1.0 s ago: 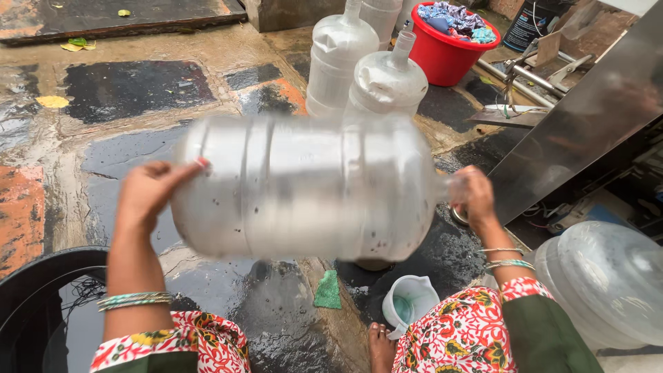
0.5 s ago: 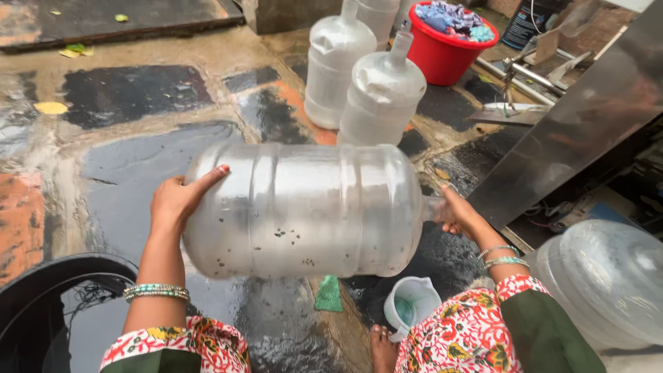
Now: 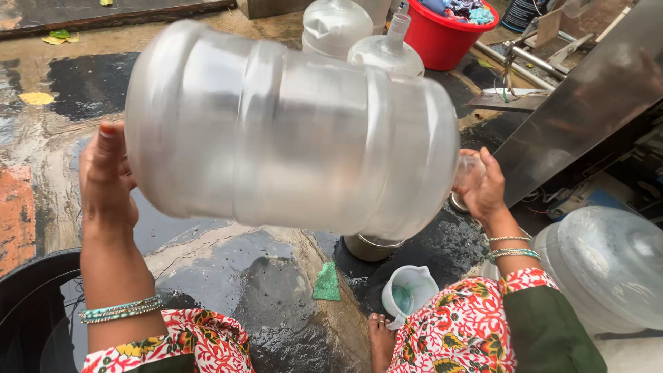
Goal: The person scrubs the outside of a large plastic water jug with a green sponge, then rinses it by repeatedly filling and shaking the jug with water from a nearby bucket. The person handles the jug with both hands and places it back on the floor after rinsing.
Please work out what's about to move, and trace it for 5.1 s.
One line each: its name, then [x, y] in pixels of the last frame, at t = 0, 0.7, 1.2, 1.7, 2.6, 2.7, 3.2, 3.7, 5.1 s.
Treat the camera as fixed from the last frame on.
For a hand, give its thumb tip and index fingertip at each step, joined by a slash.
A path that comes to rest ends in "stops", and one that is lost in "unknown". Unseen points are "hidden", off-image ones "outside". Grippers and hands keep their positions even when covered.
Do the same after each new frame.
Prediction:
large clear plastic water jug: [293, 133] [294, 142] [299, 211] [291, 137] [287, 154] [288, 179] [285, 148] [292, 206] [295, 161]
left hand: [114, 129]/[143, 132] [168, 145]/[162, 127] [215, 157]/[179, 175] [113, 120]/[150, 131] [146, 129]/[166, 146] [191, 145]/[177, 159] [161, 147]/[162, 132] [204, 163]/[182, 179] [169, 148]/[167, 144]
right hand: [486, 151]/[461, 155] [477, 151]/[459, 152] [442, 166]/[422, 198] [471, 148]/[442, 157] [459, 144]/[426, 165] [446, 160]/[423, 183] [458, 156]/[440, 165] [434, 171]/[417, 205] [472, 148]/[454, 159]

